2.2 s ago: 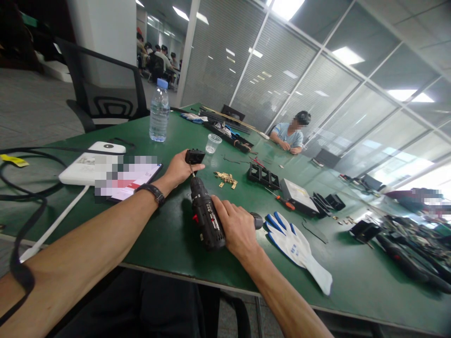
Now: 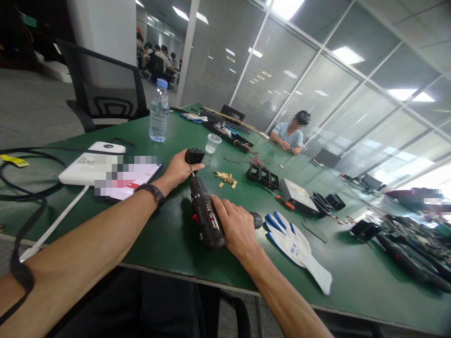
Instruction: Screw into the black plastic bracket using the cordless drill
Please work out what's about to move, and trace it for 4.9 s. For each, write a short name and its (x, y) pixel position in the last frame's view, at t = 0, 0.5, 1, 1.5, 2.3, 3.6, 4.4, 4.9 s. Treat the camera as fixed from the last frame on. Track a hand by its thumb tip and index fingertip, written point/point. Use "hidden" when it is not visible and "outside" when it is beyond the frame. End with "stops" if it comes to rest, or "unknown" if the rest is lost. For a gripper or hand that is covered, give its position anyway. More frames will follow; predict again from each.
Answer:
black cordless drill: (207, 216) (207, 215) (207, 215) (207, 216) (205, 216) (207, 217) (212, 216) (217, 212)
right hand: (217, 216)/(213, 198) (218, 216)/(212, 197) (218, 217)/(212, 198) (218, 217)/(212, 197) (219, 217)/(211, 197) (218, 218)/(213, 196) (219, 220)/(217, 196) (218, 220)/(222, 194)

